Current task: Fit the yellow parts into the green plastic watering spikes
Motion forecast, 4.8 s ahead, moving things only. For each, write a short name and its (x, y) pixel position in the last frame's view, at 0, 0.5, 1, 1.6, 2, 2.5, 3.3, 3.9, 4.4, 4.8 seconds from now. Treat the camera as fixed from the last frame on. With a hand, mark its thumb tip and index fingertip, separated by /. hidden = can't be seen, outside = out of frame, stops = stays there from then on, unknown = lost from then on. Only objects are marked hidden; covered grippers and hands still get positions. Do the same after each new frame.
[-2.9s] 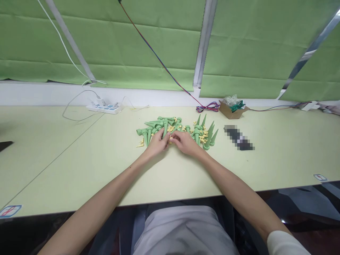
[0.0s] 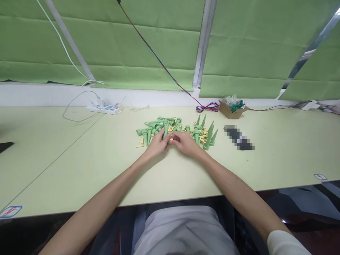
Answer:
small yellow valve: (172, 140) (171, 139) (171, 139) (171, 139) (172, 139) (170, 138) (171, 139) (169, 139) (166, 140) (165, 141)
left hand: (173, 133)/(166, 138) (174, 133)/(165, 138) (173, 133)/(166, 138) (174, 133)/(166, 138) (174, 133)/(166, 138) (173, 131)/(168, 137) (173, 132)/(165, 138) (168, 127)/(168, 137) (170, 126)/(171, 140) (170, 126)/(169, 141)

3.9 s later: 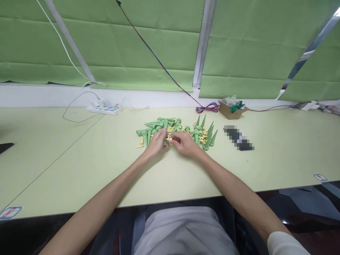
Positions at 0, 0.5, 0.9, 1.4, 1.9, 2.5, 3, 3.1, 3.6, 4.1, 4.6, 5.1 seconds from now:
green plastic watering spike: (165, 135) (165, 135) (167, 133) (167, 133) (167, 133) (167, 134) (163, 132) (161, 132) (171, 137) (179, 129) (184, 119) (185, 124)
small yellow valve: (169, 140) (166, 141) (165, 141) (165, 141) (166, 142) (167, 143) (164, 138) (162, 135) hidden hidden hidden hidden
left hand: (167, 128)/(167, 138) (170, 126)/(170, 141) (170, 127)/(169, 141) (169, 127)/(167, 140) (170, 129)/(170, 142) (170, 129)/(170, 143) (163, 123)/(166, 135) (162, 122)/(164, 134) (177, 139)/(174, 145) (174, 136)/(173, 129) (175, 143)/(177, 145) (176, 144)/(177, 148)
right hand: (169, 141)/(173, 144) (165, 146)/(169, 145) (166, 146)/(168, 145) (165, 145)/(168, 145) (167, 146)/(169, 146) (167, 148)/(169, 147) (167, 142)/(167, 142) (170, 136)/(170, 139) (173, 130)/(177, 138) (187, 119)/(185, 126) (186, 112)/(184, 116) (187, 115)/(185, 116)

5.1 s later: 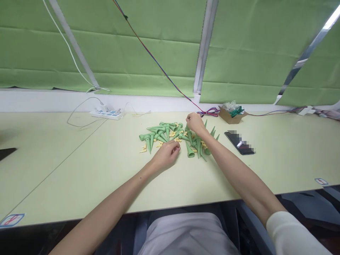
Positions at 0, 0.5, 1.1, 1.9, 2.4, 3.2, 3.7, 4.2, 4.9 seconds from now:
left hand: (178, 148)/(179, 152) (179, 149)/(179, 155) (179, 150)/(178, 157) (167, 142)/(168, 144) (155, 134)/(154, 132) (159, 132)/(156, 126) (168, 121)/(167, 123) (172, 122)/(168, 127) (170, 129)/(167, 136)
right hand: (188, 119)/(186, 120) (190, 120)/(189, 120) (175, 133)/(172, 134) (179, 137)/(175, 138) (173, 142)/(172, 146) (165, 149)/(166, 153) (164, 152)/(165, 156) stops

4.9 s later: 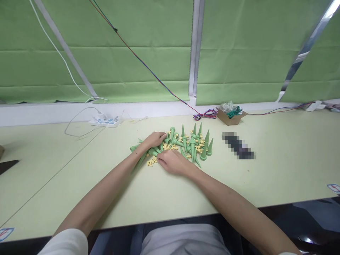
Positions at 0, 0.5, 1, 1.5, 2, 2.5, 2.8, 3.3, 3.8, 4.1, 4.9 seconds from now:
green plastic watering spike: hidden hidden (149, 144) (144, 145) (140, 147) (134, 146) (131, 145) (152, 136) (170, 152) (171, 155) (172, 157)
left hand: (167, 134)/(165, 141) (156, 130)/(156, 131) (140, 143)/(142, 146) (143, 149)/(141, 147) (137, 150)/(137, 147) (131, 148)/(133, 145) (127, 146)/(130, 144) (151, 138)/(149, 138) (172, 159)/(172, 157) (171, 159)/(170, 160) (171, 165)/(168, 167)
right hand: (161, 159)/(162, 165) (162, 160)/(163, 166) (140, 180)/(141, 175) (142, 184)/(149, 179) (144, 179)/(147, 176) (138, 189)/(142, 181) (141, 185)/(145, 178) (164, 139)/(162, 142) (169, 144)/(169, 148) (167, 146)/(167, 152) (178, 157)/(176, 159)

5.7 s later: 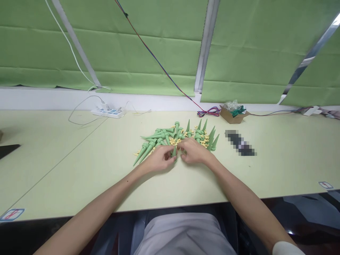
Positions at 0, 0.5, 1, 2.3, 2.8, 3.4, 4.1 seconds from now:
left hand: (175, 158)/(172, 160) (174, 159)/(173, 160) (176, 156)/(178, 156) (173, 149)/(173, 142) (172, 149)/(174, 148) (169, 146)/(171, 148) (170, 144)/(171, 148)
right hand: (183, 155)/(178, 153) (186, 153)/(179, 152) (183, 146)/(179, 148) (179, 148)/(176, 148) (179, 148)/(176, 148) (178, 149)/(179, 151) (179, 141)/(179, 143)

